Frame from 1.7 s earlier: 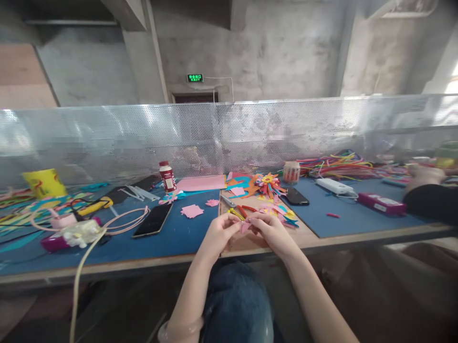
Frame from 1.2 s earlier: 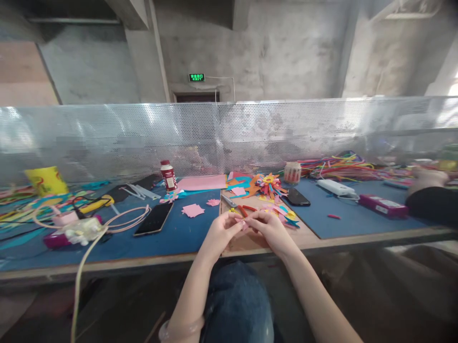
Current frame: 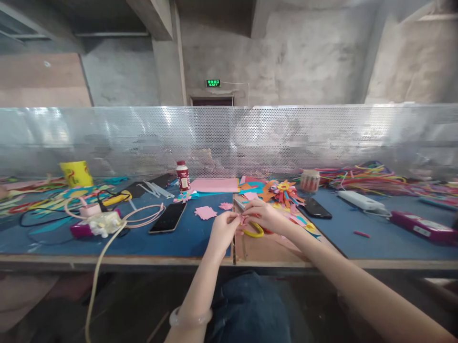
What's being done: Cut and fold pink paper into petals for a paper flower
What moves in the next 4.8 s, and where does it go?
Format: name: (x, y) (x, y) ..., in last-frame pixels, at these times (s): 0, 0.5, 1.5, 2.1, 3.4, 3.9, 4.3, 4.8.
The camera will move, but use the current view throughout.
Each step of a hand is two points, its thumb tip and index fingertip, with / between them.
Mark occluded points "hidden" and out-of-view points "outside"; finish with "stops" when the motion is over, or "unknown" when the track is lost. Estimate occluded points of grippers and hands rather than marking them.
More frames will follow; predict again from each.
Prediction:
right hand: (245, 218)/(241, 220) (246, 218)/(243, 221) (248, 219)/(243, 219) (249, 219)/(248, 220) stops

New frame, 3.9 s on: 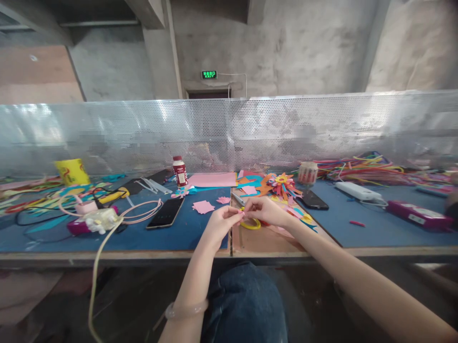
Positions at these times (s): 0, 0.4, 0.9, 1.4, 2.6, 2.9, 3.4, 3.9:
right hand: (245, 214)/(246, 215) (246, 214)/(246, 215) (244, 216)/(245, 215) (244, 215)/(244, 215) (245, 215)/(246, 215) (246, 214)/(246, 214) (246, 212)/(247, 214) (246, 209)/(244, 205)

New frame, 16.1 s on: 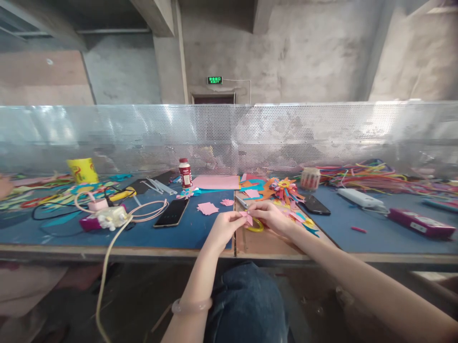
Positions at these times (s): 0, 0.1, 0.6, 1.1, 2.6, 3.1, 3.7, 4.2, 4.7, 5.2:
small folded pink paper petal: (248, 218) (249, 219) (250, 220) (242, 214) (221, 199) (225, 204) stops
left hand: (249, 218)/(253, 220) (249, 218)/(253, 221) (250, 218)/(254, 221) (244, 215)/(245, 217) (222, 195)/(224, 200) (221, 207)/(226, 209) (208, 202)/(207, 202) (218, 211)/(209, 208) (211, 210)/(207, 208) (203, 208)/(201, 192)
right hand: (251, 214)/(250, 217) (251, 214)/(251, 217) (249, 214)/(252, 219) (247, 215)/(246, 218) (224, 202)/(223, 201) (227, 202)/(228, 203) (236, 198)/(236, 203) (236, 202)/(236, 204) (238, 202)/(236, 204) (241, 200)/(237, 199)

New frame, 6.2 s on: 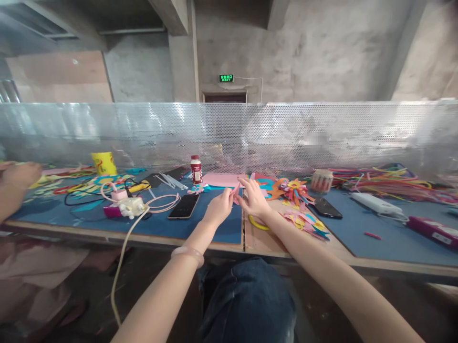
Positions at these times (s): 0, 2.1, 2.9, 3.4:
stack of small pink paper squares: (235, 194) (236, 193) (235, 200) (235, 205)
left hand: (232, 197)/(233, 195) (204, 203)/(209, 192) (234, 202)/(235, 200) (234, 200)/(237, 200)
right hand: (237, 197)/(238, 180) (241, 191)/(241, 189) (244, 189)/(242, 195) (241, 203)/(237, 202)

